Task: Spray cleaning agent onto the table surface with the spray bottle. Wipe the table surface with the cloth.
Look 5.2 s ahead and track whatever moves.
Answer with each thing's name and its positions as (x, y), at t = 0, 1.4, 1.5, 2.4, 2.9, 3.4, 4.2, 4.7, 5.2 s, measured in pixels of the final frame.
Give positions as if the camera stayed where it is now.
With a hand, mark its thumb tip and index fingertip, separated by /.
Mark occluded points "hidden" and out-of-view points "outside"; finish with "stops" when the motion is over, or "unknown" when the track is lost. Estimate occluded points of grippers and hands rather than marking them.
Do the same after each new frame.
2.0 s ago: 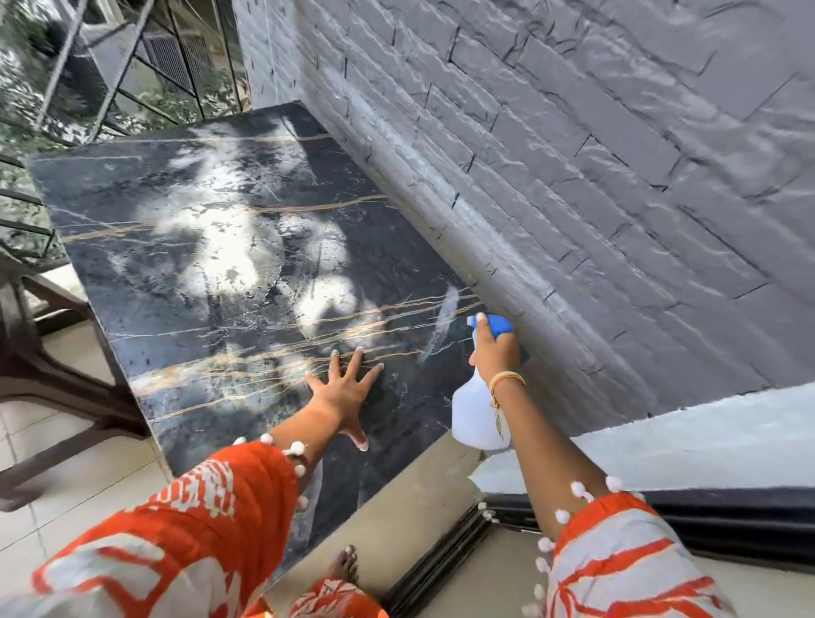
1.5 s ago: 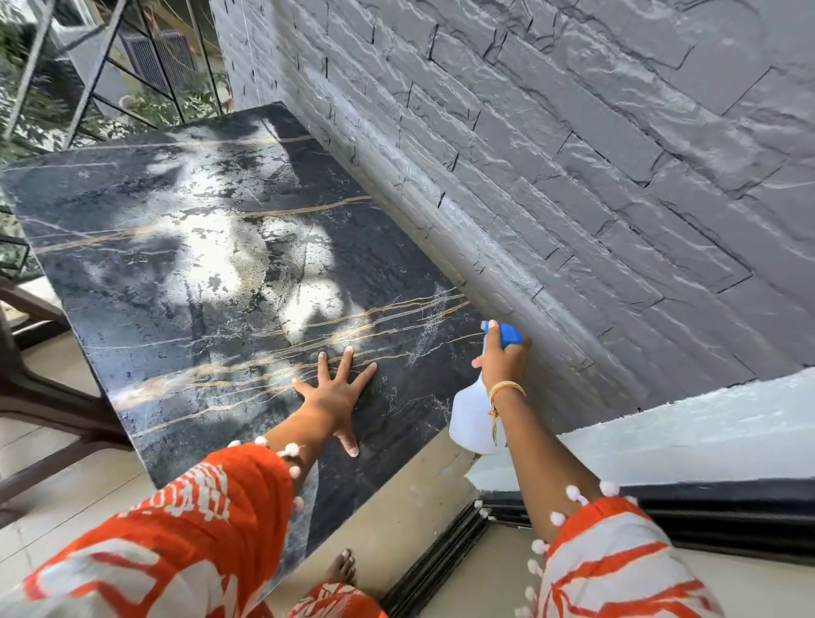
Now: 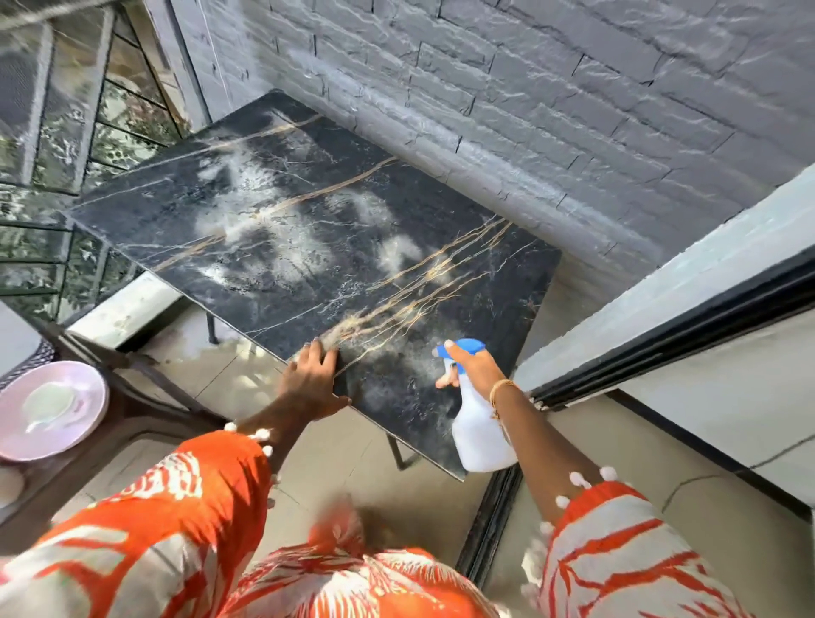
white spray bottle with blue nozzle: (479, 418) (407, 457) (391, 450) (275, 396) (44, 384) outside outside outside outside
left hand: (351, 402)/(332, 347) (315, 474)/(296, 414) (297, 467)/(278, 410) (140, 400)/(131, 351) outside outside outside outside outside
right hand: (448, 342)/(441, 363) (402, 393)/(401, 401) (381, 390)/(380, 392) (239, 329)/(226, 328) outside outside outside outside outside

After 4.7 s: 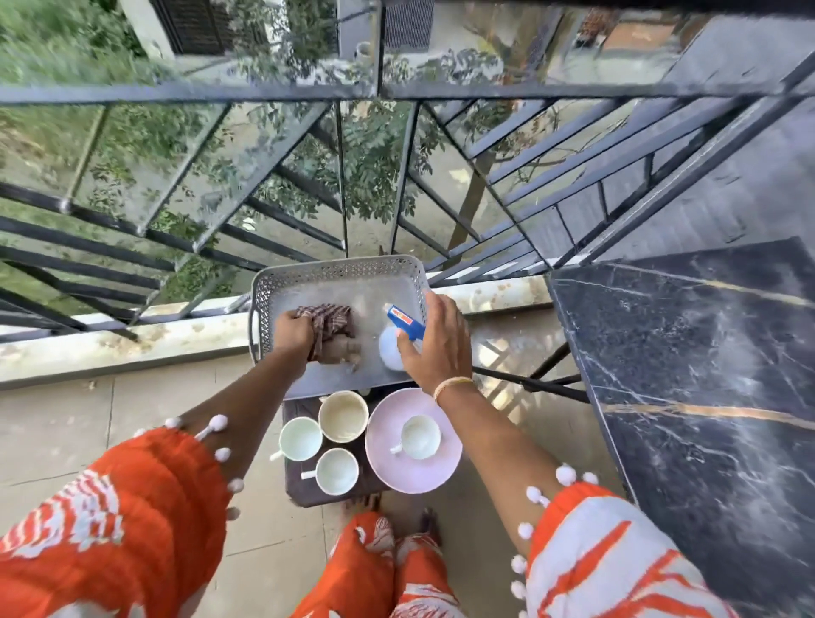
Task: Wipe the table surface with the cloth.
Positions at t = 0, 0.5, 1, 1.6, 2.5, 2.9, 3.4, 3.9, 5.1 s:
brown checkered cloth: (327, 331) (363, 375) (551, 522) (727, 502) (727, 339) (744, 330) (788, 323) (798, 278) (761, 267)
left hand: (308, 326)/(318, 322) (360, 373)/(390, 386) (517, 560)/(515, 560) (720, 476)/(736, 494) (706, 299)/(700, 290) (718, 275)/(717, 252) (723, 277)/(722, 252) (721, 274)/(721, 249) (728, 274)/(724, 248)
right hand: (403, 332)/(424, 300) (413, 351)/(387, 373) (560, 523)/(573, 522) (796, 483)/(768, 484) (711, 327)/(716, 309) (730, 316)/(727, 298) (772, 294)/(785, 285) (786, 260)/(797, 245) (742, 258)/(749, 237)

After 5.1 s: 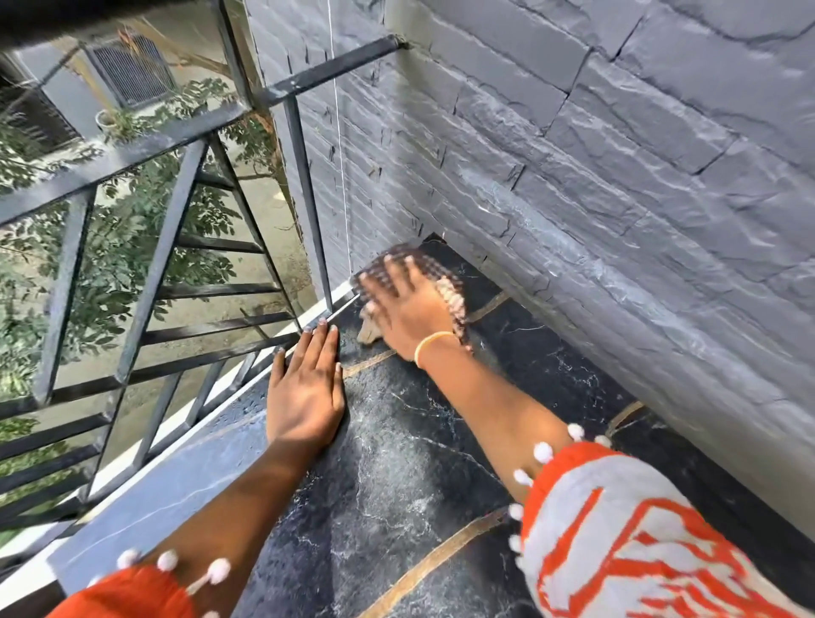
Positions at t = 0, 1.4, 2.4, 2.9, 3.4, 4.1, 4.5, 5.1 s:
brown checkered cloth: (411, 293) (477, 395) (447, 348) (439, 339) (302, 429) (343, 550) (556, 423) (426, 549)
left hand: (339, 364)/(330, 322) (336, 364)/(331, 325) (288, 416)/(276, 376) (242, 487)/(208, 440) (238, 493)/(207, 444) (238, 497)/(209, 445) (237, 492)/(211, 441) (160, 584)/(123, 542)
right hand: (372, 308)/(371, 273) (455, 401)/(448, 365) (393, 354)/(399, 319) (395, 350)/(405, 315) (271, 466)/(256, 425) (275, 606)/(280, 537) (514, 425)/(527, 386) (395, 594)/(384, 534)

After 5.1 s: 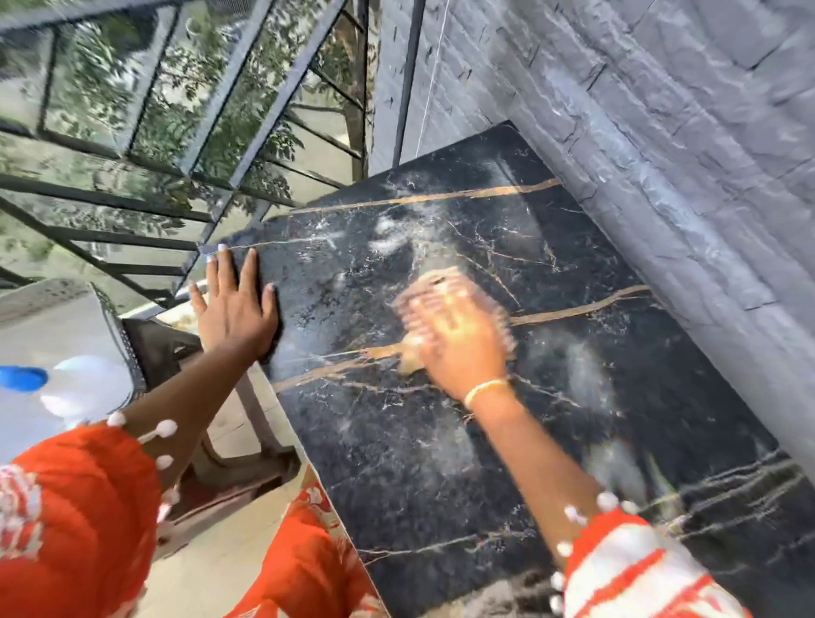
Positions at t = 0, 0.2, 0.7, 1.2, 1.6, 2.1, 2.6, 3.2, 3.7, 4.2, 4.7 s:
brown checkered cloth: (452, 320) (532, 311) (309, 315) (375, 237) (378, 216) (253, 256) (276, 280) (494, 293) (355, 383) (592, 327) (493, 372)
left hand: (268, 286)/(247, 254) (266, 287)/(246, 254) (227, 255)/(233, 252) (229, 254)/(230, 255) (225, 256)/(237, 256) (196, 254)/(215, 265) (207, 255)/(217, 265) (312, 284)/(305, 248) (316, 287)/(313, 253) (425, 299)/(427, 267) (461, 301)/(467, 271)
right hand: (424, 340)/(423, 307) (494, 304)/(513, 281) (280, 337)/(273, 300) (334, 232)/(353, 209) (334, 214)/(353, 189) (216, 279)/(214, 248) (235, 301)/(233, 269) (459, 295)/(472, 267) (322, 422)/(309, 382) (552, 316)/(570, 295) (471, 394)/(459, 359)

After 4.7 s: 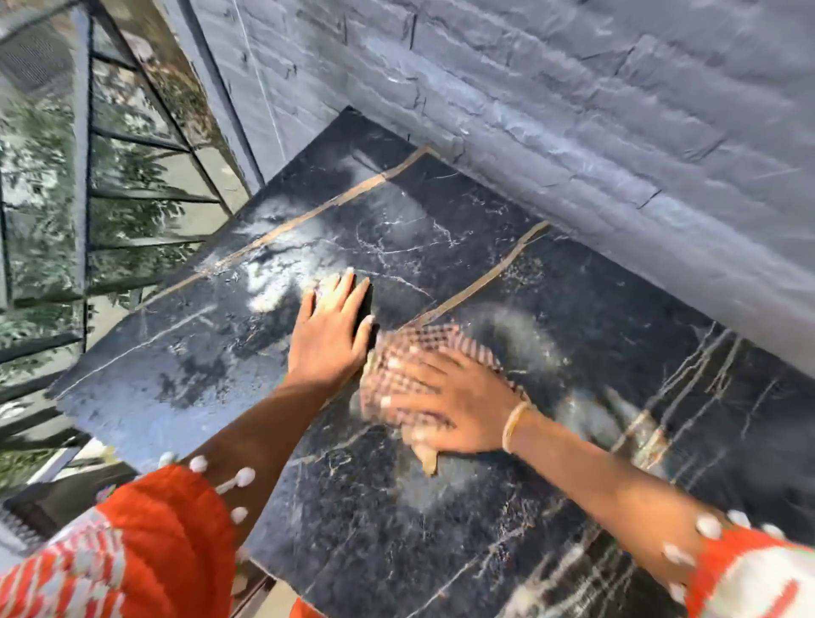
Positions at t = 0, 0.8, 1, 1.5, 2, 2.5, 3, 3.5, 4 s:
brown checkered cloth: (430, 380) (431, 216) (483, 205) (544, 275) (451, 388) (494, 367) (360, 537) (491, 414) (585, 319)
left hand: (369, 320)/(364, 285) (377, 321)/(372, 280) (378, 320)/(373, 280) (378, 323)/(374, 284) (365, 331)/(367, 297) (296, 451)/(303, 403) (301, 451)/(305, 403) (375, 424)/(364, 386) (463, 418)/(460, 376)
right hand: (417, 413)/(392, 381) (408, 231)/(406, 203) (445, 211)/(456, 188) (506, 297)/(510, 261) (403, 432)/(399, 388) (446, 387)/(456, 345) (343, 585)/(321, 542) (455, 445)/(443, 403) (554, 335)/(552, 298)

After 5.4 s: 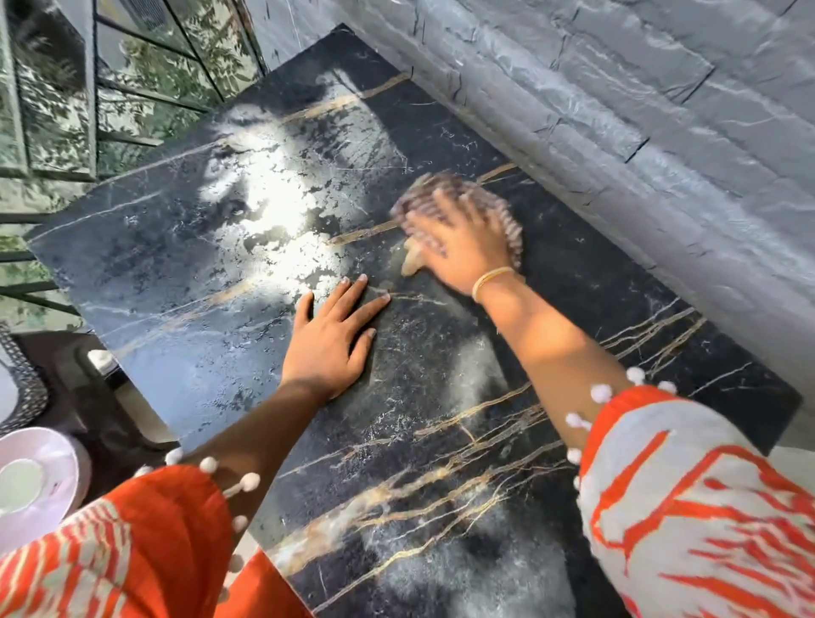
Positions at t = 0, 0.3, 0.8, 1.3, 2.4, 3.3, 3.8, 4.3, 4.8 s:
brown checkered cloth: (456, 223) (504, 245) (626, 309) (339, 482) (392, 427) (455, 533) (697, 365) (562, 567) (651, 377)
left hand: (369, 329)/(380, 293) (367, 328)/(379, 293) (369, 329)/(381, 294) (233, 374)/(238, 340) (189, 446)/(175, 395) (368, 455)/(346, 405) (490, 451)/(474, 397) (492, 451)/(480, 397) (493, 450)/(484, 397)
right hand: (428, 237)/(430, 207) (462, 241)/(473, 215) (570, 307)/(588, 280) (310, 540)/(292, 492) (326, 440)/(349, 392) (424, 595)/(409, 538) (640, 375)/(651, 337) outside/(523, 599) (590, 370)/(607, 335)

